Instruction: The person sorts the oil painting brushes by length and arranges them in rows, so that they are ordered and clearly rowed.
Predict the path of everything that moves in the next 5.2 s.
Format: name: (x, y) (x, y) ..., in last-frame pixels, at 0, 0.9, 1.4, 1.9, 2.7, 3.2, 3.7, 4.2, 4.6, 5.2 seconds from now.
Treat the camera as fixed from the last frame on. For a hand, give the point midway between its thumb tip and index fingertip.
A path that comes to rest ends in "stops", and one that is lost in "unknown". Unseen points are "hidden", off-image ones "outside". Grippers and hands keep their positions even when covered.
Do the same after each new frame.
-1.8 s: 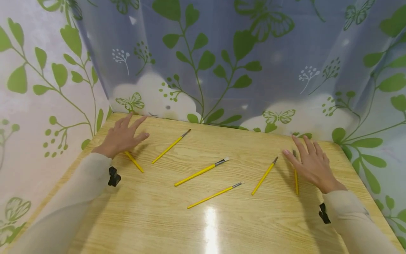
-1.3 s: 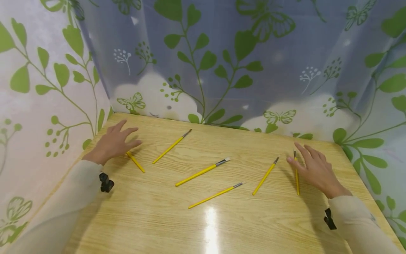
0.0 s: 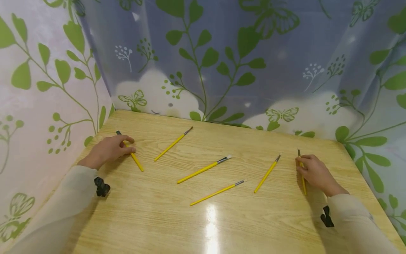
thin yellow paintbrush: (302, 172) (304, 171) (303, 169) (298, 167) (280, 159) (266, 153) (258, 150) (253, 153) (251, 156) (250, 157)
right hand: (291, 162) (293, 162) (295, 157) (290, 155) (275, 148) (262, 146) (254, 142) (248, 144) (245, 147) (244, 149)

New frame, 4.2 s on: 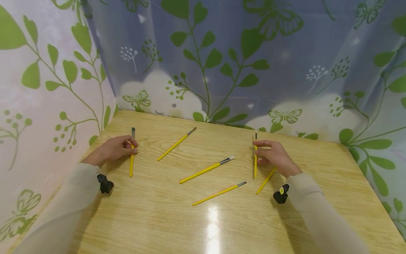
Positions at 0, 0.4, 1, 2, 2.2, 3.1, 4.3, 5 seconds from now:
right hand: (251, 145) (248, 148) (247, 150) (256, 148) (259, 151) (268, 160) (266, 165) (268, 164)

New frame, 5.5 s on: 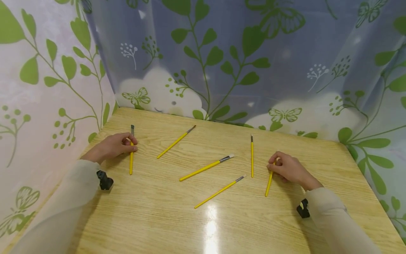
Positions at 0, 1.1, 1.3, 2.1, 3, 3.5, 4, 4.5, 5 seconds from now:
medium yellow paintbrush with white tip: (271, 173) (274, 167) (274, 165) (269, 161) (250, 152) (236, 146) (224, 142) (217, 140) (211, 140)
right hand: (265, 163) (266, 159) (267, 157) (262, 153) (245, 145) (232, 138) (222, 136) (215, 133) (210, 132)

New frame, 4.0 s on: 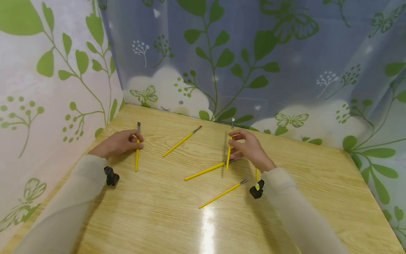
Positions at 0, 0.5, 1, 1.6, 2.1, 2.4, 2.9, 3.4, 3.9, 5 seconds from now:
medium yellow paintbrush with white tip: (230, 144) (224, 141) (217, 141) (211, 142) (211, 144) (210, 145) stops
right hand: (228, 137) (222, 135) (216, 133) (210, 136) (208, 138) (207, 139) (207, 140) (211, 136) (216, 137) (228, 145)

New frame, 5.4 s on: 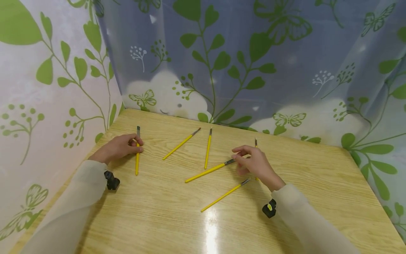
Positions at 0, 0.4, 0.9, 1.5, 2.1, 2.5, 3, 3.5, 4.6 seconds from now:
thin yellow paintbrush: (226, 195) (226, 195) (226, 195) (225, 195) (228, 196) (231, 193) (232, 188) (233, 189) (237, 182)
right hand: (231, 153) (233, 161) (230, 172) (229, 184) (229, 185) (230, 182) (229, 179) (228, 180) (232, 176)

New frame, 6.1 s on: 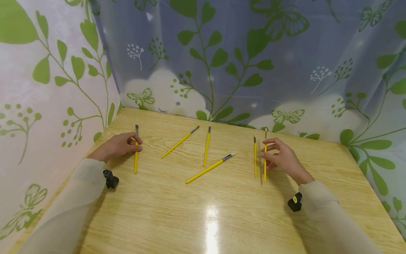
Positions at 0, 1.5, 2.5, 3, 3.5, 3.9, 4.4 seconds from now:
right hand: (258, 147) (254, 151) (253, 141) (237, 145) (226, 151) (216, 155) (208, 159)

